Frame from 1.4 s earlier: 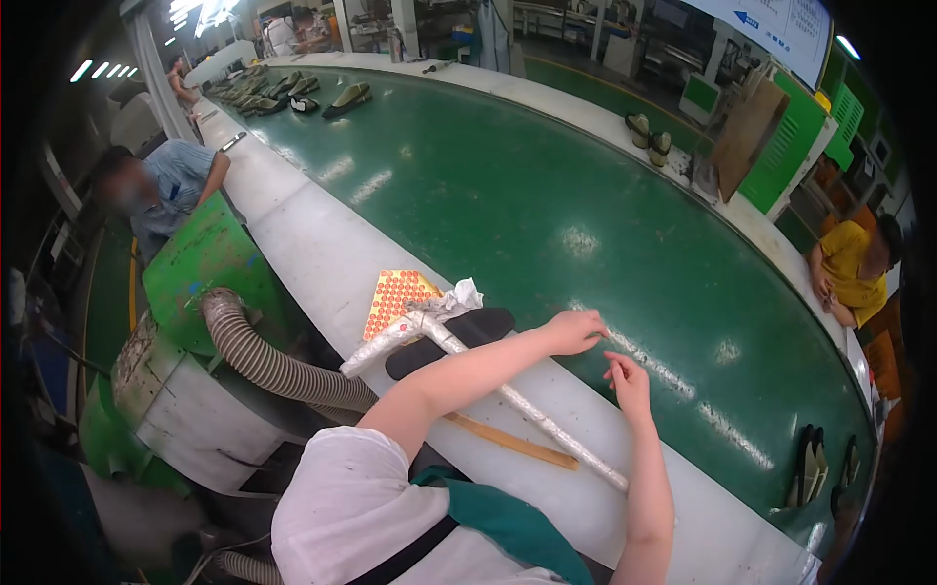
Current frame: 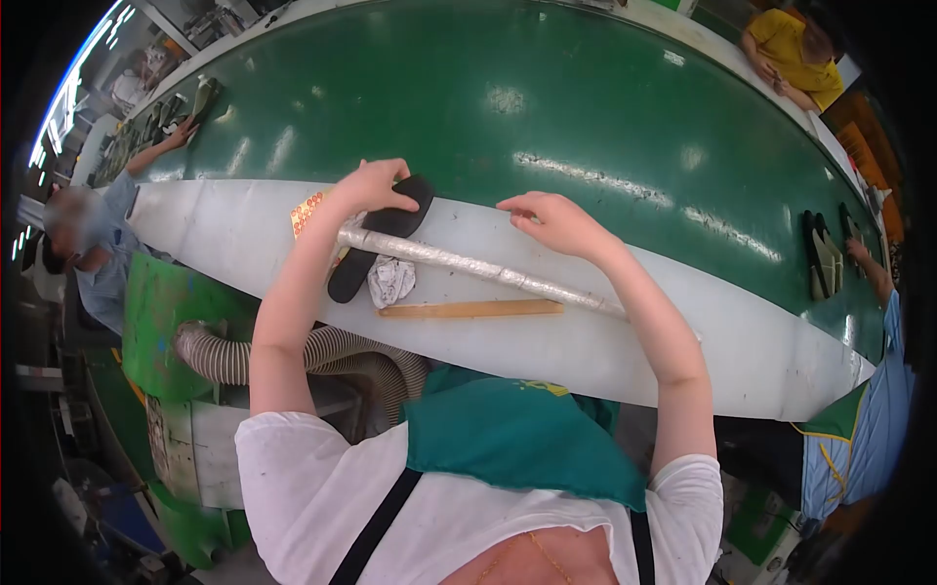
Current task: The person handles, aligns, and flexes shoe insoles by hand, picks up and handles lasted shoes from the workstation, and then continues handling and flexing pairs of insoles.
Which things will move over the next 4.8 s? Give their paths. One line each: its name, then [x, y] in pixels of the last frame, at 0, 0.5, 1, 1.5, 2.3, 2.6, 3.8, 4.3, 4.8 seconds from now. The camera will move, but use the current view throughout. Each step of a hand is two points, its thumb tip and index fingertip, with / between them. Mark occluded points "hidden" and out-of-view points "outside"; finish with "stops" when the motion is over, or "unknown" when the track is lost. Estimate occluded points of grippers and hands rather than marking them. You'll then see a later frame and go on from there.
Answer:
black insole: [381, 237] [350, 154] [446, 142] [510, 146] [552, 138] [558, 139] [527, 144] [530, 142] [540, 145]
L-shaped rod wrapped in silvery tape: [476, 268] [466, 282] [472, 287] [472, 287] [479, 278] [493, 264] stops
yellow sheet of red stickers: [307, 214] [307, 214] [307, 214] [317, 229] [335, 225] [333, 249] stops
crumpled white rag: [362, 196] [362, 196] [362, 196] [368, 188] [375, 228] stops
left hand: [412, 206]/[398, 183] [330, 105]/[325, 104] [375, 81]/[396, 82] [367, 218]/[368, 209] [360, 284]/[370, 262] [395, 250]/[403, 211] [546, 154]/[548, 144] [546, 158]/[547, 144] [551, 164]/[559, 155]
right hand: [520, 220]/[506, 206] [486, 296]/[466, 253] [477, 200]/[477, 178] [542, 192]/[532, 185] [579, 180]/[563, 173] [582, 183]/[567, 175] unknown

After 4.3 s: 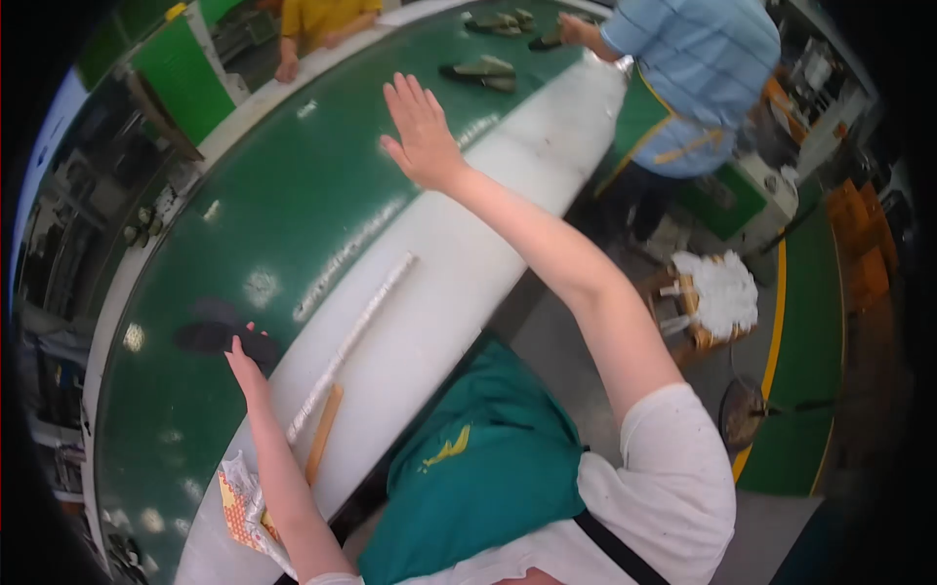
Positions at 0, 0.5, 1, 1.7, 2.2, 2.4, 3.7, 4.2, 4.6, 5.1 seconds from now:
black insole: [224, 339] [228, 334] [216, 333] [201, 342] [188, 340] [188, 384] [223, 297] [222, 309] [222, 324] [199, 316]
black insole: [234, 323] [227, 317] [220, 310] [214, 296] [222, 323] [246, 272] [245, 317] [249, 274] [238, 311] [250, 299]
left hand: [236, 336]/[231, 326] [243, 333]/[243, 321] [235, 337]/[230, 325] [199, 356]/[205, 339] [205, 354]/[198, 346] [190, 380]/[188, 380] [236, 323]/[234, 314] [230, 330]/[221, 317] [221, 339]/[213, 328] [209, 336]/[195, 325]
right hand: [385, 140]/[388, 88] [440, 183]/[444, 140] [272, 357]/[244, 320] [239, 294]/[228, 289] [245, 311]/[239, 308] [258, 277]/[256, 270] [248, 326]/[233, 302] [247, 290]/[247, 284] [250, 338]/[242, 318] [254, 303]/[260, 295]

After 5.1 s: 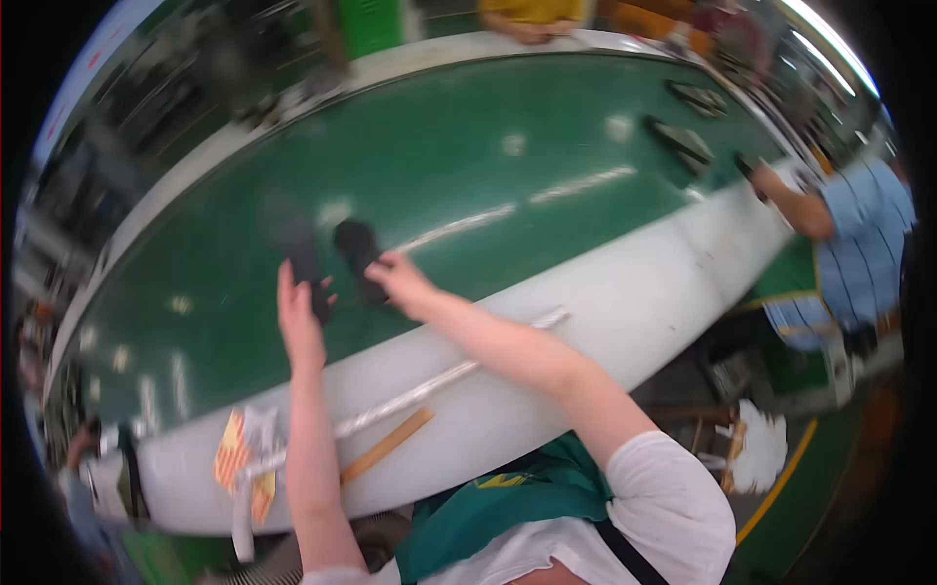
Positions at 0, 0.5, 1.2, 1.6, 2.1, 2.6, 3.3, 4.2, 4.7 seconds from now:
black insole: [300, 256] [299, 250] [310, 258] [282, 257] [289, 262] [306, 275] [304, 269] [296, 262] [305, 267]
black insole: [363, 260] [354, 261] [346, 249] [340, 215] [332, 226] [340, 246] [329, 253] [331, 233] [333, 249]
left hand: [303, 286]/[289, 262] [303, 287]/[292, 264] [315, 287]/[297, 266] [296, 289]/[284, 270] [309, 287]/[302, 270] [317, 291]/[316, 281] [314, 289]/[311, 275] stops
right hand: [368, 270]/[374, 261] [364, 268]/[368, 257] [361, 270]/[360, 269] [361, 253]/[366, 229] [356, 258]/[355, 246] [359, 269]/[359, 270] [355, 276]/[353, 273] [358, 266]/[357, 261] [359, 265]/[357, 260]

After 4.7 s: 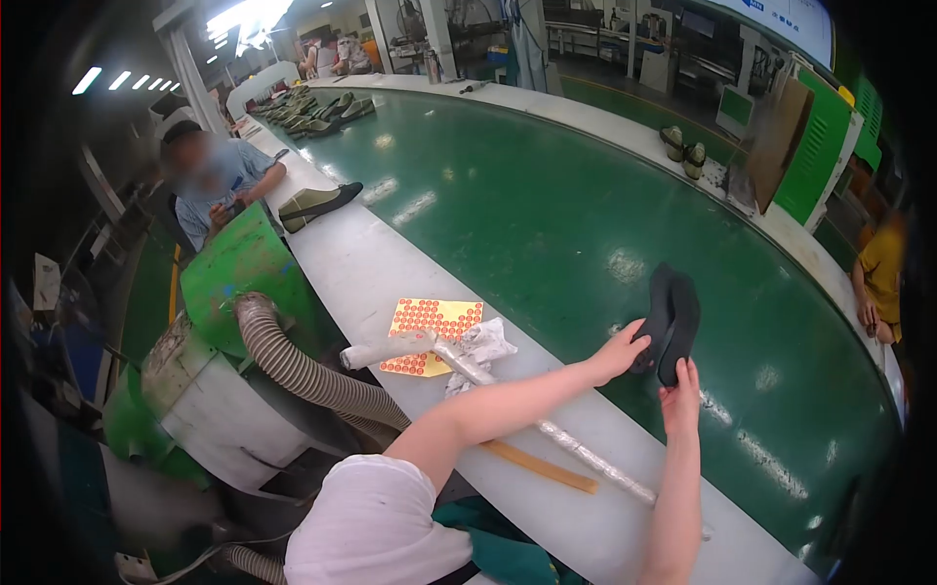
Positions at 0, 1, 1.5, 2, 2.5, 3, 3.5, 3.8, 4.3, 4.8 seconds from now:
black insole: [656, 314] [659, 326] [659, 312] [663, 320] [666, 318] [654, 331] [689, 331] [656, 310] [667, 306] [670, 318]
black insole: [681, 329] [675, 333] [678, 332] [701, 328] [683, 331] [668, 329] [690, 346] [702, 335] [698, 333] [695, 342]
left hand: [649, 337]/[649, 318] [652, 344]/[656, 325] [649, 337]/[652, 318] [651, 345]/[655, 327] [655, 343]/[660, 319] [647, 334]/[649, 318] [662, 357]/[673, 335] [643, 322]/[652, 311] [645, 326]/[652, 316] [648, 328]/[657, 320]
right hand: [683, 361]/[681, 354] [678, 362]/[673, 358] [676, 366]/[671, 365] [688, 362]/[685, 358] [679, 363]/[674, 361] [668, 363]/[674, 354] [662, 361]/[659, 358] [693, 362]/[680, 356] stops

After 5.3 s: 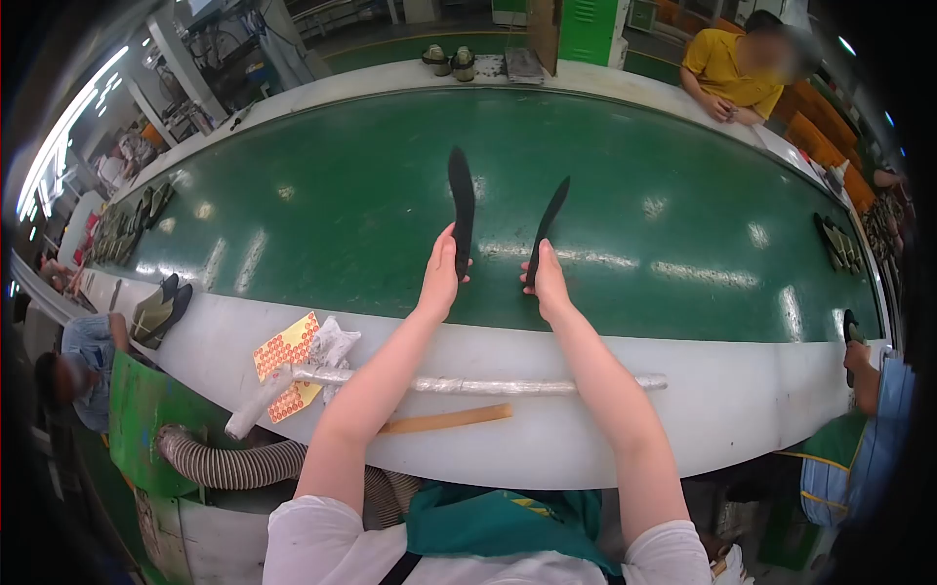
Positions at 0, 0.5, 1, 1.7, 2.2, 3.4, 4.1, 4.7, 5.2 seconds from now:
black insole: [463, 212] [473, 220] [478, 242] [493, 251] [502, 220] [472, 221] [470, 249] [476, 251] [479, 249]
black insole: [545, 230] [526, 214] [526, 247] [487, 248] [488, 222] [504, 219] [485, 232] [492, 230] [493, 228]
left hand: [451, 238]/[457, 227] [460, 244]/[468, 234] [451, 249]/[458, 239] [484, 271]/[489, 262] [487, 270]/[485, 253] [473, 254]/[466, 240] [475, 265]/[469, 245] stops
right hand: [542, 243]/[536, 242] [520, 246]/[524, 233] [531, 256]/[512, 258] [501, 271]/[495, 259] [501, 269]/[509, 244] [511, 255]/[506, 244] [490, 286]/[492, 249] [497, 278]/[516, 240] [491, 276]/[520, 240]

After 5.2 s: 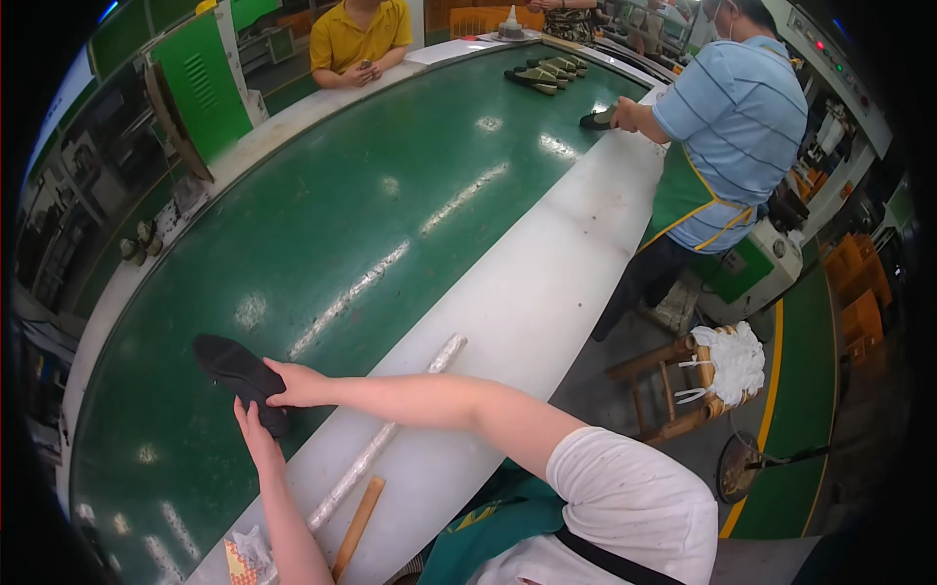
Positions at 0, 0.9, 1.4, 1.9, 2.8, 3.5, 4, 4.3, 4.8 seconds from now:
black insole: [249, 393] [243, 392] [241, 386] [241, 395] [230, 383] stops
black insole: [240, 370] [235, 374] [237, 372] [234, 375] [263, 370] [251, 375] stops
right hand: [272, 405]/[266, 356] [269, 404]/[259, 368] [273, 405]/[264, 368] [270, 404]/[258, 369] [272, 375]/[275, 373] [268, 396]/[263, 385] stops

